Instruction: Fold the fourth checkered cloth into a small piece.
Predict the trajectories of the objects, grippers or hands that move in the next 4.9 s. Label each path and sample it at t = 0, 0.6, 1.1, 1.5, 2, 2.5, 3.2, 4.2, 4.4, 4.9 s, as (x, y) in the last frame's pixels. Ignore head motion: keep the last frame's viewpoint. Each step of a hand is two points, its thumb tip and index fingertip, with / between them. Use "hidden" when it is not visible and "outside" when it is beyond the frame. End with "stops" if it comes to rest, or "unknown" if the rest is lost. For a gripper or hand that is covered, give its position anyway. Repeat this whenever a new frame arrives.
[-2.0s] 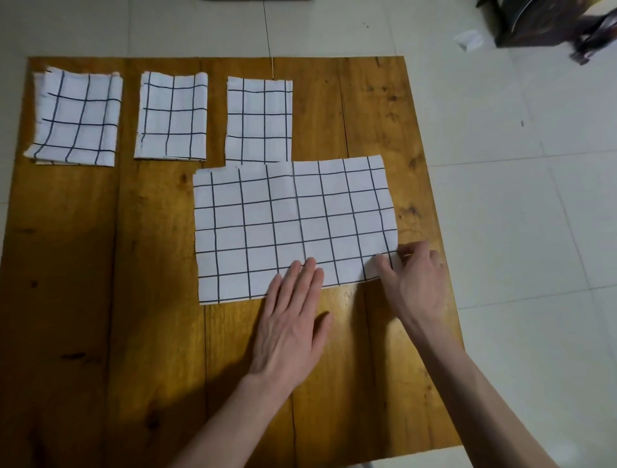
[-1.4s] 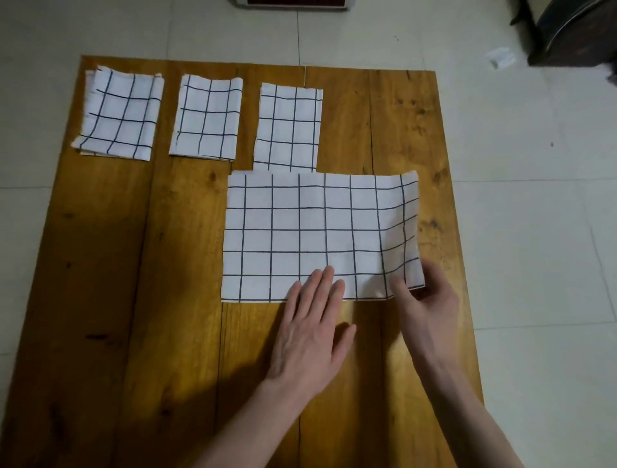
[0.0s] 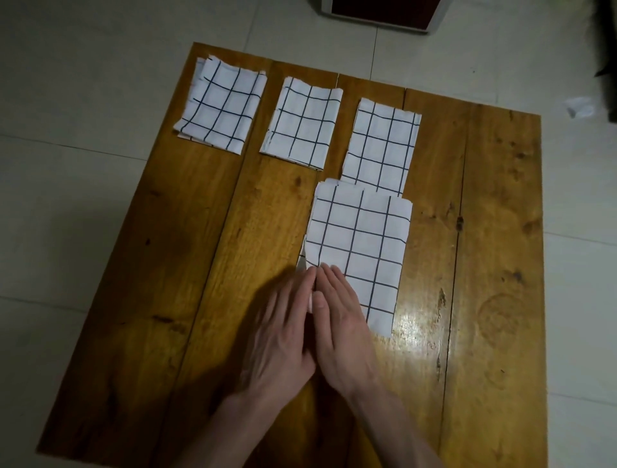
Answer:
white checkered cloth: (355, 256) (348, 259) (358, 265) (357, 265) (361, 267) (364, 266) (364, 264) (366, 273) (367, 274) (393, 288)
left hand: (315, 328)/(312, 271) (316, 325)/(309, 286) (312, 296)/(307, 260) (329, 366)/(330, 324) (325, 365)/(327, 316) (331, 360)/(325, 314) (351, 351)/(330, 312) (376, 362)/(368, 315) (377, 363)/(368, 314) (404, 385)/(392, 329)
right hand: (318, 294)/(315, 265) (378, 287)/(375, 256) (353, 322)/(374, 288) (337, 358)/(340, 313) (333, 367)/(343, 315) (373, 358)/(389, 311) (407, 342)/(423, 306) (417, 311)/(448, 299) (415, 314)/(449, 295) (446, 324)/(432, 319)

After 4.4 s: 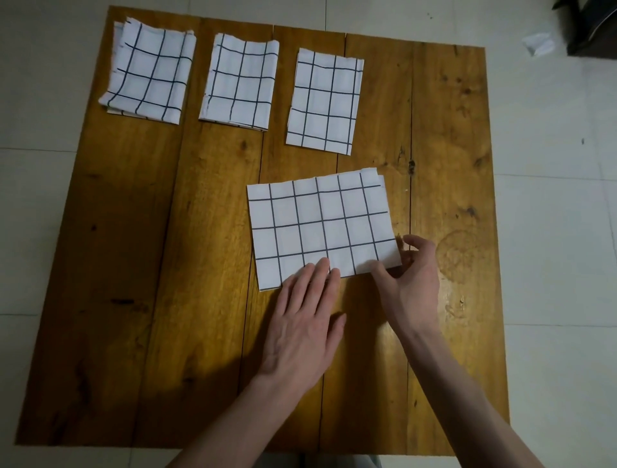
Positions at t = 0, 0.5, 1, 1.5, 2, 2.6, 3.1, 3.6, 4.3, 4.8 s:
white checkered cloth: (323, 229) (348, 238) (328, 238) (317, 241) (314, 243) (321, 236) (322, 231) (328, 233) stops
left hand: (342, 312)/(330, 268) (368, 328)/(354, 279) (316, 310)/(294, 264) (300, 320)/(282, 263) (291, 305)/(287, 269) (302, 305)/(298, 266) (299, 296)/(293, 256) (307, 308)/(300, 267) (305, 307)/(300, 265) (301, 306)/(296, 267)
right hand: (373, 260)/(403, 237) (398, 263)/(385, 260) (346, 287)/(347, 250) (301, 291)/(299, 259) (329, 276)/(319, 238) (317, 276)/(323, 249) (314, 308)/(314, 266) (317, 304)/(318, 265) (340, 307)/(345, 260) (360, 296)/(367, 255)

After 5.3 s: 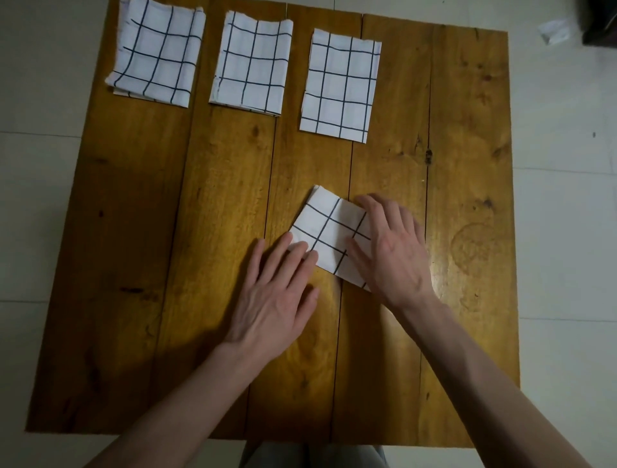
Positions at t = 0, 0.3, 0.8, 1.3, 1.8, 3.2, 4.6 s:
left hand: (315, 284)/(310, 252) (314, 269)/(306, 243) (322, 262)/(301, 229) (288, 240)/(295, 231) unknown
right hand: (349, 238)/(364, 201) (346, 241)/(372, 215) (347, 248)/(356, 240) (403, 222)/(388, 222) unknown

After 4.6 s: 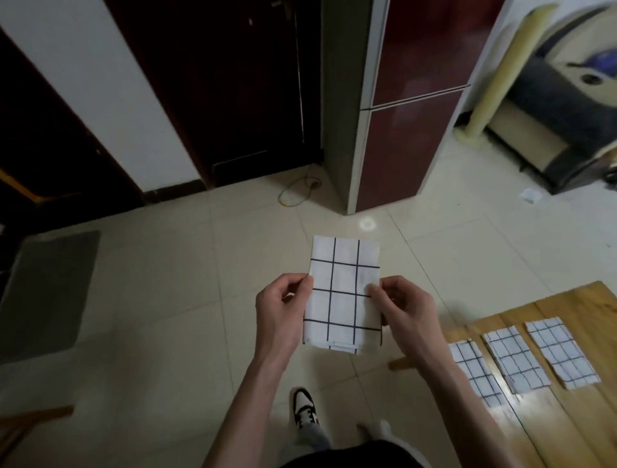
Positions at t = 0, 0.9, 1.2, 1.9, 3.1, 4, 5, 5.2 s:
white checkered cloth: (343, 293) (447, 175) (489, 154) (581, 125) outside outside outside outside
left hand: (307, 279)/(313, 281) (421, 164)/(424, 167) (466, 144)/(469, 146) (563, 120)/(564, 122) outside outside outside outside
right hand: (373, 286)/(371, 295) (471, 178)/(468, 181) (514, 161)/(511, 164) (600, 138)/(599, 141) outside outside (605, 336)/(603, 347) (607, 330)/(611, 351)

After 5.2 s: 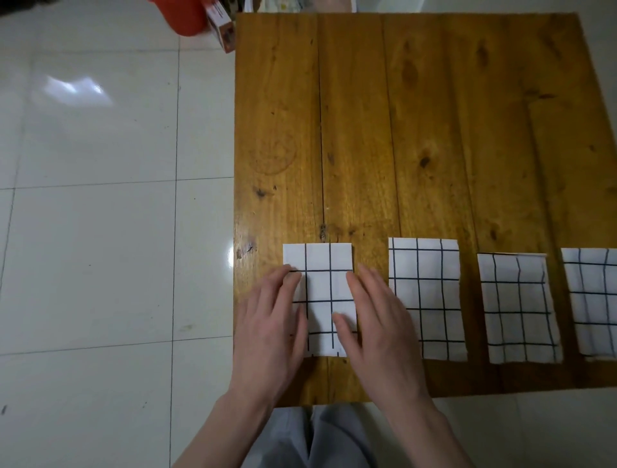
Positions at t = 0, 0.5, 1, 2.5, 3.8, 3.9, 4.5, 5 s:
white checkered cloth: (319, 299) (312, 302) (298, 309) stops
white checkered cloth: (427, 298) (427, 298) (427, 298) (418, 306) (408, 309) stops
white checkered cloth: (519, 308) (519, 308) (519, 308) (519, 308) (519, 308) (519, 308) (522, 308) (502, 297)
left hand: (299, 307)/(296, 274) (303, 322)/(293, 280) (289, 330)/(276, 288) (409, 342)/(394, 302) (440, 347)/(422, 302) (458, 344)/(440, 301) (515, 327)/(503, 286) (495, 314)/(479, 279)
right hand: (340, 312)/(352, 275) (326, 323)/(343, 279) (309, 330)/(328, 287) (413, 331)/(414, 289) (464, 318)/(464, 282) (476, 317)/(476, 283) (531, 322)/(524, 284) (502, 313)/(499, 274)

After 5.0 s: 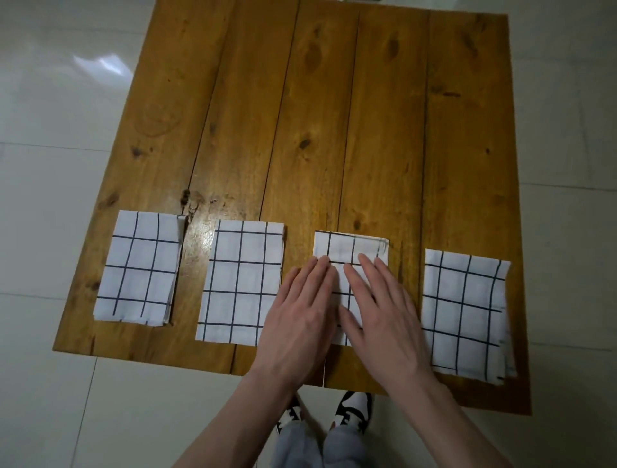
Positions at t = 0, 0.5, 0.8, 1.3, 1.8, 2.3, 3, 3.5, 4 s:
white checkered cloth: (468, 316) (468, 316) (468, 316) (468, 316) (468, 316) (453, 312) (427, 291) (434, 299) (435, 297)
left hand: (333, 304)/(329, 267) (328, 303)/(322, 266) (328, 305)/(322, 267) (327, 303)/(322, 266) (408, 330)/(407, 282) (448, 343)/(448, 296) (430, 315)/(415, 276) (436, 322)/(425, 284) (437, 321)/(424, 283)
right hand: (343, 304)/(353, 265) (339, 300)/(345, 264) (337, 302)/(345, 266) (338, 302)/(346, 265) (415, 314)/(415, 274) (484, 337)/(489, 296) (451, 315)/(458, 275) (456, 325)/(465, 284) (453, 319)/(462, 280)

